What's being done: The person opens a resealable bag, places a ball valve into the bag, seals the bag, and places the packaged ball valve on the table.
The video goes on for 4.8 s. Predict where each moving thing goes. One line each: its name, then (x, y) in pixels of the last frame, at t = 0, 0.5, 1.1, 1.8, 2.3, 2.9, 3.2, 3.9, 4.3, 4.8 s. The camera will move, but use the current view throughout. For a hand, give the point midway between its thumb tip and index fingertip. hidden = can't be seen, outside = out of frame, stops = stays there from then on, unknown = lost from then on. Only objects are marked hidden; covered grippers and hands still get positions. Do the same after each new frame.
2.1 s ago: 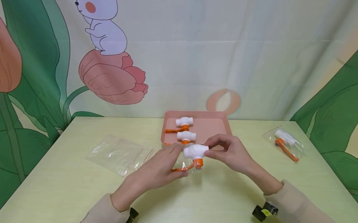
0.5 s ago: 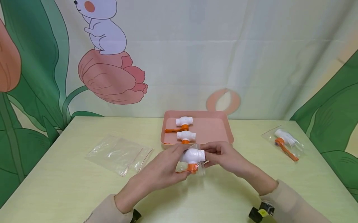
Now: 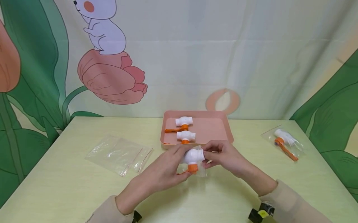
white ball valve with orange handle: (192, 159) (192, 159) (195, 163) (192, 166) stops
clear resealable bag: (190, 161) (190, 161) (195, 166) (196, 168) (195, 169) stops
left hand: (187, 154) (188, 154) (191, 155) (186, 146) (184, 147) (180, 146) (180, 147) (181, 148) (182, 149) (180, 148)
right hand: (195, 149) (194, 146) (194, 145) (192, 149) (191, 147) (201, 153) (202, 152) (196, 149) (195, 148) (197, 152)

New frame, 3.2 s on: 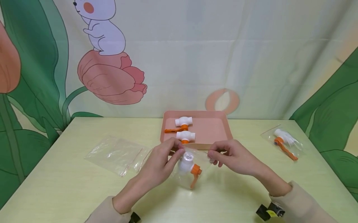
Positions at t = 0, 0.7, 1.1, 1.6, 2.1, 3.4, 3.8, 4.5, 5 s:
right hand: (201, 152) (196, 149) (194, 148) (196, 151) (200, 152) (202, 150) (200, 150) (196, 150) (196, 152)

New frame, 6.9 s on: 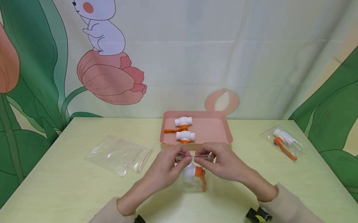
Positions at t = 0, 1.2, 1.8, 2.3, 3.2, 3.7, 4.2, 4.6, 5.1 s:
white ball valve with orange handle: (192, 172) (195, 173) (196, 172) (197, 172) (198, 173) (199, 173) (202, 172) (201, 172) (199, 172)
clear resealable bag: (194, 173) (196, 174) (198, 174) (199, 174) (200, 174) (202, 174) (203, 173) (203, 174) (200, 172)
left hand: (186, 154) (188, 155) (187, 155) (185, 155) (183, 157) (185, 157) (191, 165) (191, 162) (187, 158)
right hand: (190, 155) (194, 157) (196, 156) (198, 158) (199, 158) (198, 159) (198, 158) (197, 155) (197, 144)

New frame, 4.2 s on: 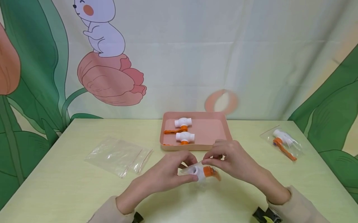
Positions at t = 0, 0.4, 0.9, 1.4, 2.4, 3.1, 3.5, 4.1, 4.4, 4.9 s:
white ball valve with orange handle: (201, 172) (200, 172) (198, 173) (194, 162) (197, 161) (203, 160) (212, 158) (233, 152) (242, 151) (254, 151)
clear resealable bag: (202, 173) (202, 174) (200, 172) (194, 157) (195, 156) (201, 155) (212, 154) (233, 150) (243, 149) (254, 149)
left hand: (191, 165) (190, 163) (186, 159) (181, 153) (184, 149) (187, 149) (184, 152) (180, 156) (179, 159) (178, 162)
right hand: (197, 158) (197, 156) (197, 144) (192, 156) (193, 155) (199, 154) (208, 153) (226, 149) (234, 149) (244, 150)

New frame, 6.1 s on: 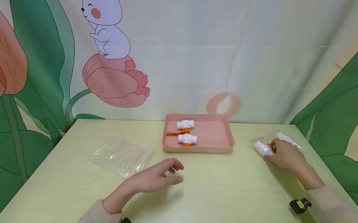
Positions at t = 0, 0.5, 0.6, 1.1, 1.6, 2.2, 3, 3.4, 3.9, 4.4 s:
clear resealable bag: (129, 157) (129, 157) (129, 157) (129, 157) (129, 157) (129, 157) (130, 158) (134, 162) stops
left hand: (178, 167) (178, 168) (178, 168) (174, 166) (167, 161) (159, 154) (144, 161) (147, 163) (148, 160) (151, 158)
right hand: (254, 148) (253, 148) (252, 147) (242, 147) (234, 153) (231, 159) (228, 161) stops

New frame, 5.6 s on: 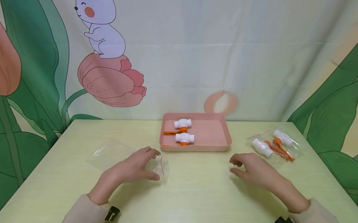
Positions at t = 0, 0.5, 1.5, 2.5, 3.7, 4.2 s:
clear resealable bag: (145, 166) (154, 169) (169, 174) (177, 175) (183, 175) (183, 174)
left hand: (158, 160) (166, 163) (180, 168) (185, 169) (181, 167) (179, 167)
right hand: (221, 161) (215, 163) (193, 169) (188, 168) stops

